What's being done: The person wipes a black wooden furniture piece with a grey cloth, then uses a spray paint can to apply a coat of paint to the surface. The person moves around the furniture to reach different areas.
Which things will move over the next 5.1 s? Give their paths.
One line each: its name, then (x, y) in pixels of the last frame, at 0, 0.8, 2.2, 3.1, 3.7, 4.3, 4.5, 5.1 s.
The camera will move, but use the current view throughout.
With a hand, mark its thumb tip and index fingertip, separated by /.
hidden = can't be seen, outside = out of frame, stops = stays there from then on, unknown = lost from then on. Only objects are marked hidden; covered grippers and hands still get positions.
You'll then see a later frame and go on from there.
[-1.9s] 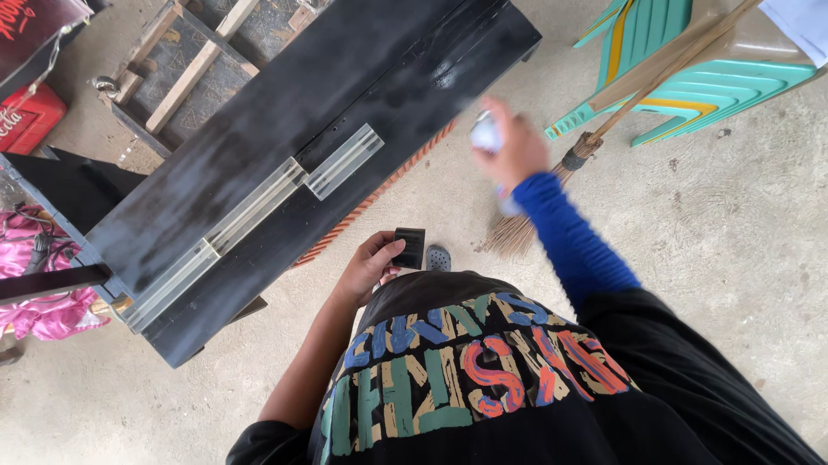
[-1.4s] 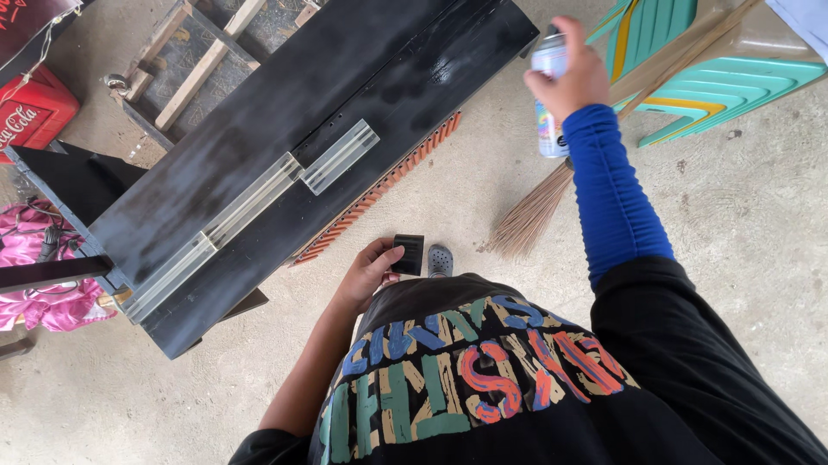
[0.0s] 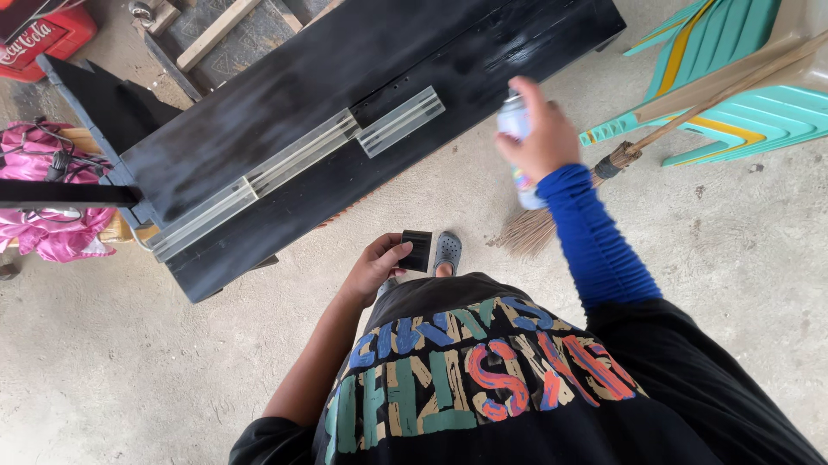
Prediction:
spray paint can: (521, 151) (451, 205) (269, 289) (204, 327) (241, 313) (291, 268) (276, 280) (386, 257)
black plastic cap: (415, 251) (344, 298) (244, 351) (210, 366) stops
left hand: (406, 245)/(411, 241) (333, 295)/(346, 287) (227, 353)/(245, 335) (190, 371)/(216, 349) stops
right hand: (500, 134)/(518, 80) (433, 188)/(442, 140) (248, 278)/(233, 240) (185, 319)/(169, 280) (226, 301)/(212, 265) (272, 248)/(269, 212) (254, 258)/(248, 221) (374, 238)/(423, 193)

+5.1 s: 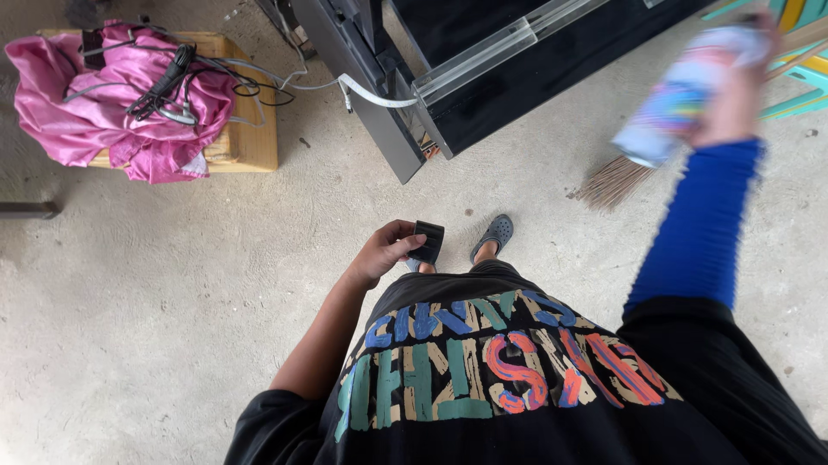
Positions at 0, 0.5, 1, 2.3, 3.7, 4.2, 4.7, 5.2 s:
spray paint can: (683, 98) (635, 166) (576, 157) (637, 84) (654, 108) (628, 121) (496, 198) (491, 186)
black plastic cap: (427, 242) (440, 229) (444, 232) (466, 222) (500, 209) (501, 220) (463, 231) (451, 240)
left hand: (421, 240)/(420, 231) (435, 229)/(431, 223) (439, 228)/(438, 222) (463, 215)/(459, 214) (500, 201)/(491, 202) (502, 214)/(492, 212) (464, 222)/(456, 223) (452, 233)/(444, 232)
right hand: (714, 58)/(761, 17) (611, 169)/(638, 124) (556, 135)/(581, 87) (607, 53)/(645, 4) (630, 81)/(664, 39) (603, 98)/(632, 48) (467, 187)/(470, 141) (465, 170)/(474, 129)

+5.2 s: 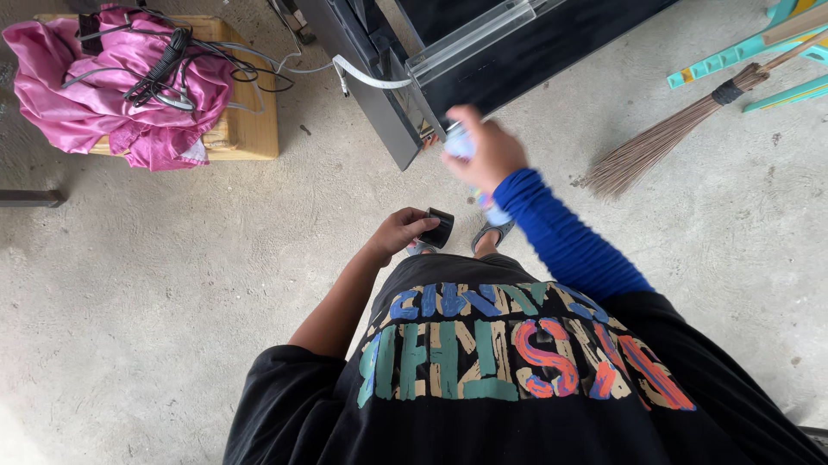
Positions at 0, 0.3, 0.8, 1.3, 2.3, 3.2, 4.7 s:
spray paint can: (476, 172) (562, 117) (526, 120) (458, 153) (660, 42) (809, 107) (635, 80)
black plastic cap: (437, 227) (430, 227) (421, 222) (422, 220) (451, 208) (493, 192) (497, 204)
left hand: (438, 220)/(432, 219) (430, 221)/(426, 218) (420, 215)/(419, 213) (422, 211)/(421, 210) (450, 201)/(445, 202) (494, 183)/(484, 188) (500, 195)/(489, 196)
right hand: (450, 156)/(458, 113) (539, 88)/(568, 40) (499, 97)/(523, 50) (423, 139)/(430, 90) (630, 8)/outside (759, 71)/outside (611, 53)/(647, 1)

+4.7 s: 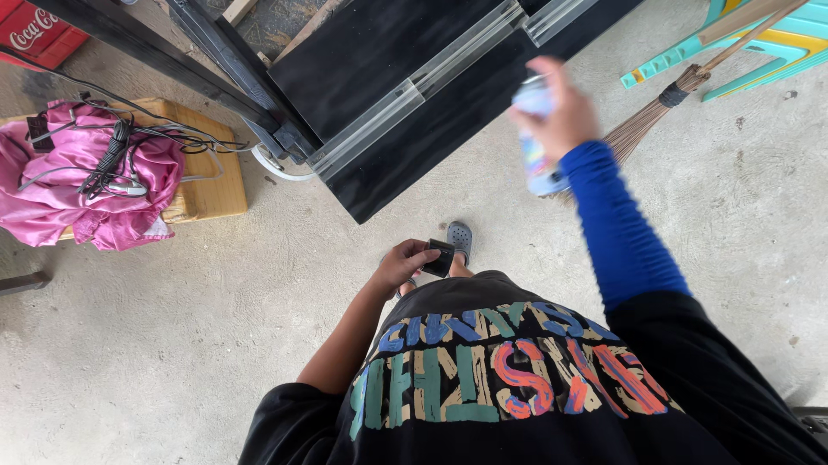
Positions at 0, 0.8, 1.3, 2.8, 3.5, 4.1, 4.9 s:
spray paint can: (540, 136) (578, 130) (536, 159) (476, 159) (498, 150) (339, 288) (463, 247)
black plastic cap: (439, 258) (444, 259) (448, 257) (440, 255) (390, 281) (385, 282) (376, 284)
left hand: (437, 252)/(432, 249) (442, 253)/(436, 251) (446, 250)/(439, 247) (439, 250)/(430, 249) (386, 277)/(384, 270) (373, 287)/(378, 275) (374, 279)/(373, 271)
right hand: (513, 113)/(535, 64) (550, 98)/(576, 56) (511, 141)/(531, 93) (441, 146)/(451, 99) (472, 121)/(492, 82) (311, 287)/(294, 245) (452, 226)/(460, 172)

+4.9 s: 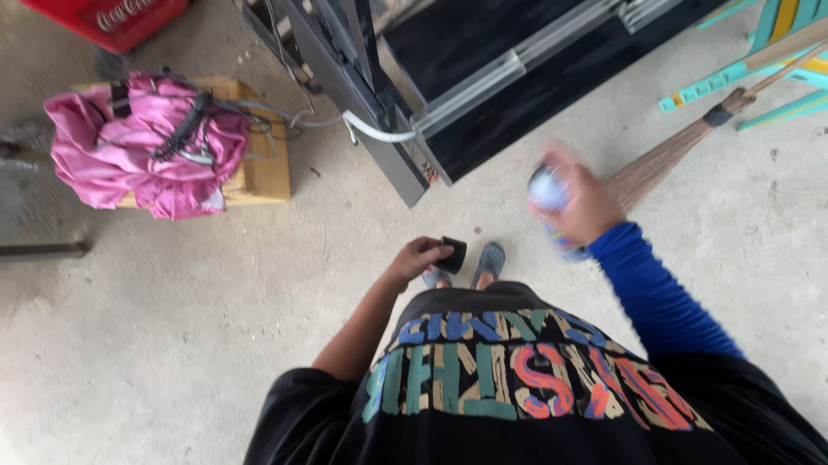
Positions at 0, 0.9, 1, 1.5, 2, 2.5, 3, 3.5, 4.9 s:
spray paint can: (559, 211) (557, 214) (554, 212) (550, 214) (586, 197) (588, 191) (604, 185) (664, 132) (704, 127)
black plastic cap: (450, 254) (495, 215) (496, 215) (499, 213) (502, 211) (508, 214) (514, 217) (521, 221) (531, 209)
left hand: (453, 247)/(444, 244) (485, 205)/(471, 201) (477, 206)/(462, 202) (464, 232)/(449, 229) (498, 204)/(486, 199) (482, 209)/(470, 206) (500, 206)/(488, 204) (522, 216)/(509, 216) (531, 203)/(519, 201)
right hand: (549, 190)/(564, 137) (545, 219)/(549, 174) (543, 218)/(546, 175) (540, 220)/(539, 187) (573, 201)/(587, 155) (578, 196)/(589, 155) (595, 187)/(610, 148) (651, 123)/(690, 84) (691, 107)/(729, 59)

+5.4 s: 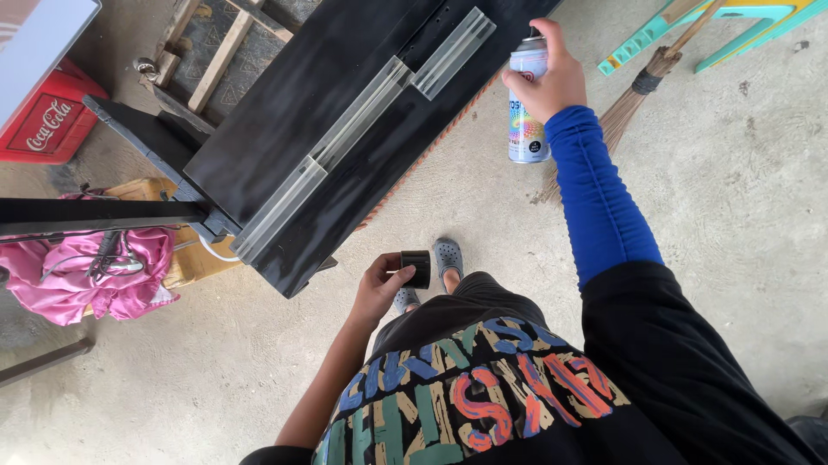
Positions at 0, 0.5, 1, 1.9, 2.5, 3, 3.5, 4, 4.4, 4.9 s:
spray paint can: (528, 101) (515, 107) (457, 183) (414, 247) (684, 14) outside (567, 87) (647, 6) (621, 43) (643, 2)
black plastic cap: (415, 269) (414, 273) (406, 286) (401, 295) (475, 197) (536, 150) (524, 159) (515, 167) (512, 168) (502, 178)
left hand: (410, 268)/(408, 258) (409, 273)/(406, 263) (402, 287)/(398, 276) (393, 296)/(390, 286) (475, 191)/(466, 186) (537, 143)/(521, 145) (525, 154)/(510, 155) (516, 162)/(500, 163) (513, 162)/(495, 161) (505, 174)/(487, 173)
right hand: (505, 70)/(531, 18) (489, 80)/(512, 29) (431, 168)/(440, 114) (385, 243)/(381, 190) outside outside (542, 78)/(549, 24) outside (597, 28)/outside outside

